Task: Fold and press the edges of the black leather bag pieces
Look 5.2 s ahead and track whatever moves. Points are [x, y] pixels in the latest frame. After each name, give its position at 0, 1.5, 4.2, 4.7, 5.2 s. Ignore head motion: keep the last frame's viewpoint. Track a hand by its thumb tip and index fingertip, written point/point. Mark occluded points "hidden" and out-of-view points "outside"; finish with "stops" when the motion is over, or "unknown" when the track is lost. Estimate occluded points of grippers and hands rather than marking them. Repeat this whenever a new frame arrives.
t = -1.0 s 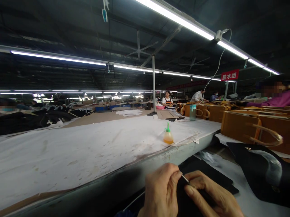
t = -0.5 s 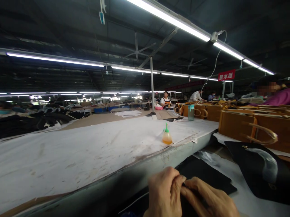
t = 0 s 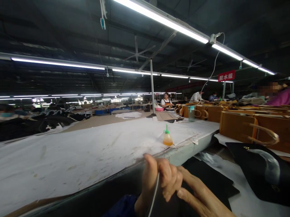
black leather bag panel with gold fittings and beige backing: [177, 206] [174, 195] [179, 196] [227, 180] [254, 172]
right hand: [177, 190]/[169, 177] [183, 178]/[182, 186] [203, 214]/[195, 193] unknown

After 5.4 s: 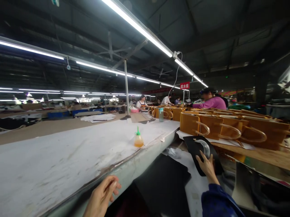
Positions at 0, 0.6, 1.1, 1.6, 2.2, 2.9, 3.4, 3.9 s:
black leather bag panel with gold fittings and beige backing: [203, 154] [169, 166] [157, 200] [129, 190] [128, 185] [189, 162] [209, 165] [209, 165]
black leather bag panel with plastic-wrapped handle: hidden hidden hidden [172, 181] hidden hidden hidden [219, 187]
left hand: [116, 180]/[118, 181] [143, 182]/[158, 165] [138, 195]/[144, 198] [86, 173]/[75, 192] [94, 170]/[88, 182] [136, 167]/[135, 161] [138, 177]/[139, 173] [140, 182]/[142, 181]
right hand: [197, 154]/[201, 151] [167, 149]/[166, 144] [142, 178]/[136, 164] [156, 163]/[154, 161] unknown

